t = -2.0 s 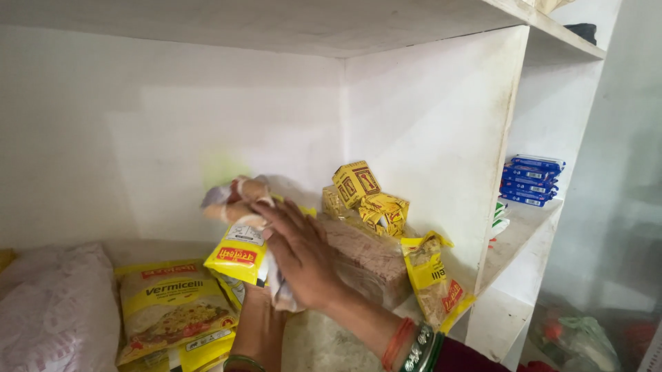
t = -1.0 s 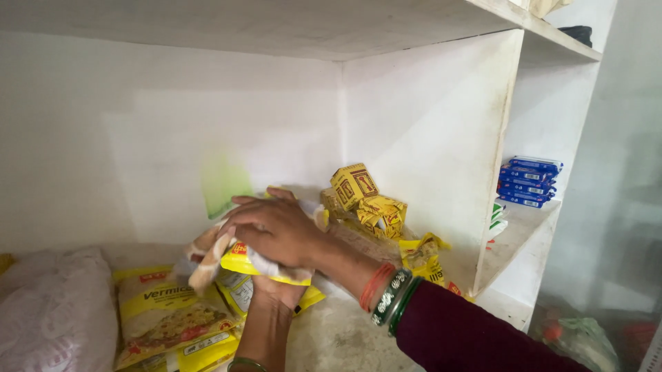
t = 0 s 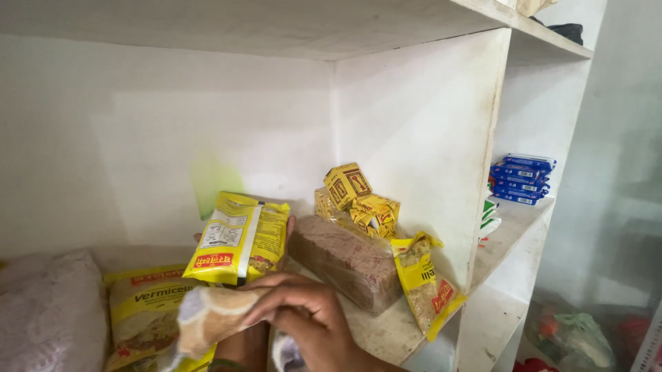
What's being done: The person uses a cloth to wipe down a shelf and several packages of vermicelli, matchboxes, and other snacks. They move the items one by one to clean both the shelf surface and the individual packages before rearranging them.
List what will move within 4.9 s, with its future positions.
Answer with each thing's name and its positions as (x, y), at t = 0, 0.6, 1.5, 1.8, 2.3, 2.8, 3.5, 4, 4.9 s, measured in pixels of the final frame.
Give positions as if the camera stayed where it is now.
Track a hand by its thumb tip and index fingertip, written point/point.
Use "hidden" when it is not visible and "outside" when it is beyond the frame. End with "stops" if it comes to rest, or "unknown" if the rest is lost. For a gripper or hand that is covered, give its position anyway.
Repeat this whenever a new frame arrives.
patterned cleaning cloth: (222, 318) (281, 335) (305, 327) (301, 333) (304, 335) (306, 349) (304, 326) (306, 336) (308, 334)
yellow vermicelli packet: (238, 240) (238, 231) (250, 251) (233, 259) (248, 279) (256, 275) (265, 276) (271, 275) (276, 275)
left hand: (210, 230)/(240, 207) (195, 222)/(235, 205) (216, 205)/(222, 213) (194, 218)/(193, 234) (207, 255)/(194, 241) (227, 239)/(224, 239) (270, 234)/(266, 249) (251, 224)/(238, 240) (272, 219)/(261, 218)
right hand: (271, 317)/(259, 323) (286, 274)/(281, 282) (316, 264)/(313, 267) (304, 274)/(307, 270) (303, 277)/(312, 271) (290, 294)/(286, 288) (315, 263)/(313, 276) (313, 276)/(316, 277) (325, 271)/(323, 264)

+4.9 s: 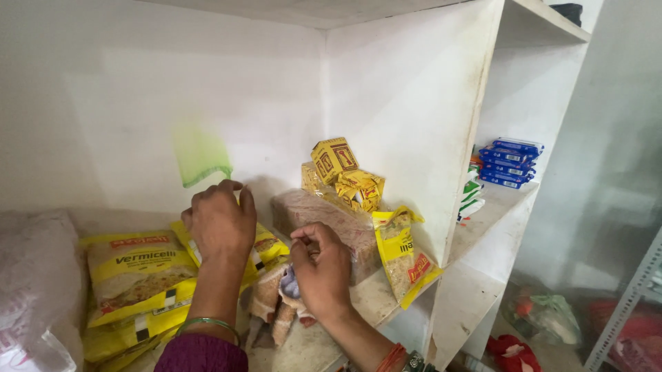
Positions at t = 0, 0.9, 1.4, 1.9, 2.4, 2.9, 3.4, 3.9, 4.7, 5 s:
patterned cleaning cloth: (277, 303) (435, 215) (421, 217) (429, 196) (362, 165) (297, 185) (282, 181) (305, 174) (283, 184) (245, 180)
yellow vermicelli packet: (253, 248) (212, 250) stops
yellow vermicelli packet: (404, 255) (407, 259) (397, 244) (405, 225) (332, 220) (311, 216) (289, 209) (287, 210) (271, 220) (286, 211)
left hand: (247, 190)/(236, 189) (411, 262)/(393, 242) (409, 272)/(386, 257) (389, 237)/(398, 220) (312, 186)/(350, 182) (283, 208)/(317, 191) (262, 204)/(287, 186) (260, 204)/(290, 186) (246, 211)/(270, 189) (263, 214)/(285, 197)
right hand: (297, 243)/(296, 236) (467, 201)/(472, 197) (424, 247)/(441, 230) (435, 214)/(441, 205) (353, 201)/(363, 183) (302, 220)/(293, 192) (278, 236)/(274, 201) (300, 201)/(297, 177) (290, 228)/(283, 198) (261, 206)/(240, 188)

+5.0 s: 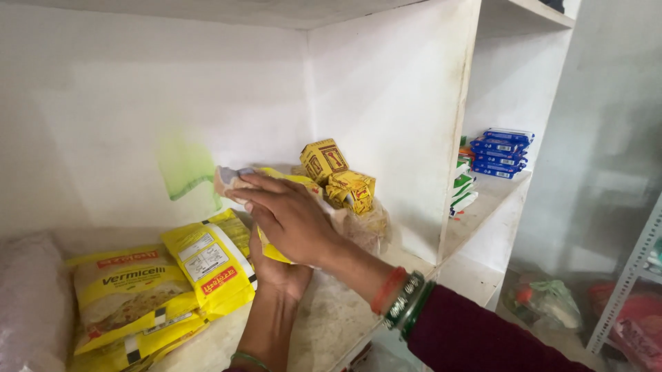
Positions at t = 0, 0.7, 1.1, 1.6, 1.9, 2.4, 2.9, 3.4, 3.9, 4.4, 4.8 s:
patterned cleaning cloth: (238, 184) (355, 179) (270, 241) (253, 176) (200, 241) (234, 190) (216, 209) (201, 218) (271, 171) (292, 302) (219, 290)
yellow vermicelli packet: (281, 212) (303, 197) (271, 234) (258, 242) (277, 228) (257, 250) (257, 254) (262, 239) (261, 242) (224, 231) (182, 232)
left hand: (258, 217)/(280, 198) (246, 209)/(288, 189) (234, 209)/(262, 205) (226, 219)/(262, 191) (243, 219)/(279, 192) (244, 204)/(281, 180) (249, 205)/(285, 183) (250, 206)/(286, 187) (229, 208)/(261, 185) (181, 206)/(203, 184) (133, 207)/(96, 191)
right hand: (255, 209)/(233, 192) (307, 144)/(312, 147) (233, 242)/(230, 236) (276, 212)/(259, 182) (232, 250)/(200, 243) (276, 208)/(255, 185) (257, 203)/(228, 186) (230, 241)/(191, 229) (305, 186)/(291, 166) (258, 227)/(261, 236) (211, 244)/(218, 245)

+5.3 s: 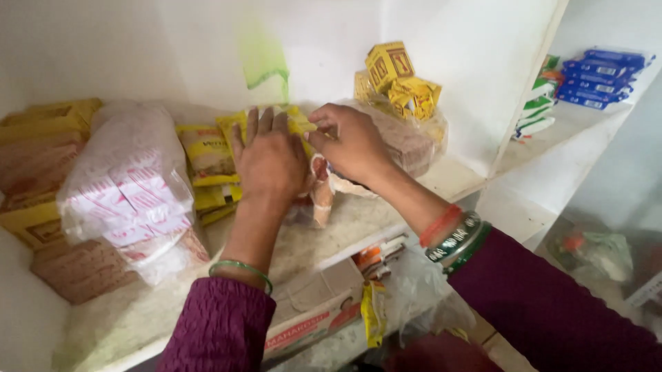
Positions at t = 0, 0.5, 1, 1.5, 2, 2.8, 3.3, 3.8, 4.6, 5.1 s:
patterned cleaning cloth: (323, 191) (422, 285) (409, 323) (400, 330) (416, 309) (414, 244) (423, 205) (361, 180) (361, 172) (331, 167)
yellow vermicelli packet: (373, 312) (378, 288) (380, 277) (388, 282) (412, 262) (394, 307) (421, 291) (385, 258) (350, 229) (351, 222)
left hand: (297, 142)/(281, 115) (396, 256)/(406, 226) (398, 298)/(389, 290) (385, 281)/(376, 280) (394, 248)/(396, 246) (379, 266)/(418, 252) (372, 245)/(432, 235) (347, 225)/(389, 203) (309, 196)/(348, 172) (312, 187)/(347, 167)
right hand: (311, 136)/(314, 120) (394, 235)/(383, 234) (393, 288)/(385, 283) (398, 292)/(389, 278) (419, 271)/(414, 245) (424, 277)/(412, 253) (453, 224)/(437, 196) (391, 181)/(366, 157) (380, 205)/(361, 172) (368, 176)/(348, 151)

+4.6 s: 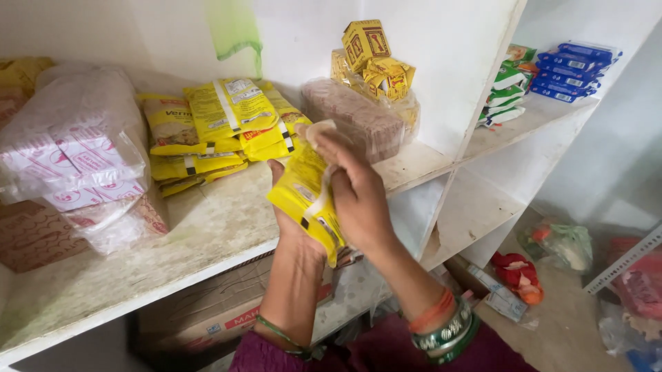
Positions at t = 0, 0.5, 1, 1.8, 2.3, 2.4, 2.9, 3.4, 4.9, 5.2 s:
patterned cleaning cloth: (319, 136) (291, 134) (254, 162) (280, 140) (315, 115) (315, 95) (249, 139) (232, 172) (221, 167) (264, 135)
yellow vermicelli packet: (310, 196) (312, 190) (309, 197) (317, 186) (317, 183) (316, 162) (300, 182) (295, 162) (298, 163) (298, 183)
left hand: (270, 164)/(310, 142) (275, 157)/(310, 137) (276, 174)/(306, 155) (263, 163)/(307, 143) (256, 172)/(307, 158) (265, 166)/(303, 141) (273, 166)/(296, 145) (278, 193)/(295, 170) (263, 179)/(292, 158) (256, 168)/(290, 148)
right hand: (337, 170)/(318, 137) (328, 143)/(309, 118) (284, 149)/(261, 138) (320, 131)/(300, 120) (336, 125)/(337, 103) (337, 107)/(343, 77) (286, 125)/(271, 98) (266, 203)/(241, 174) (281, 193)/(246, 177) (307, 137)/(281, 119)

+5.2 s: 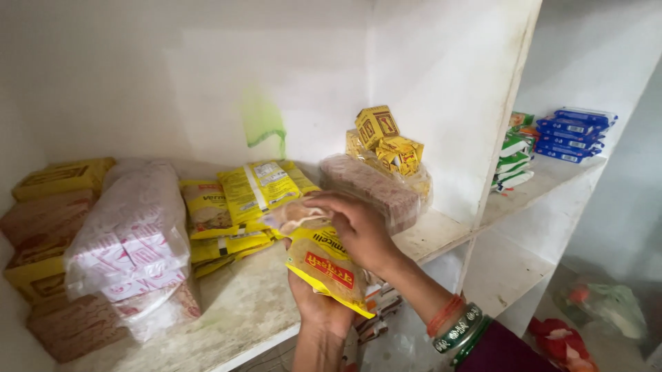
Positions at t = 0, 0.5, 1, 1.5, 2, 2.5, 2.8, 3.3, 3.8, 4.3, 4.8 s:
patterned cleaning cloth: (295, 216) (366, 251) (334, 215) (266, 184) (335, 125) (400, 117) (383, 150) (365, 146) (338, 122) (307, 169) hidden
yellow vermicelli packet: (329, 263) (294, 221) (255, 185) (198, 184) (199, 174) stops
small yellow and brown box: (376, 126) (376, 126) (376, 126) (376, 126) (376, 126) (376, 126) (364, 120) (348, 112) (316, 168) (310, 174) hidden
left hand: (287, 245)/(318, 223) (247, 218)/(284, 185) (236, 213)/(253, 194) (247, 220)/(253, 209) (279, 210)/(283, 202) (349, 180)/(359, 172) (344, 178)/(354, 171) (314, 154)/(313, 148) (276, 149)/(312, 151) (285, 149)/(318, 146) (285, 149)/(316, 143)
right hand: (335, 215)/(310, 202) (356, 206)/(339, 222) (300, 174)/(299, 177) (228, 172)/(235, 165) (306, 100)/(309, 105) (387, 91)/(393, 81) (351, 133)/(378, 105) (344, 133)/(357, 89) (340, 79)/(340, 74) (287, 125)/(292, 138) (279, 143)/(283, 144)

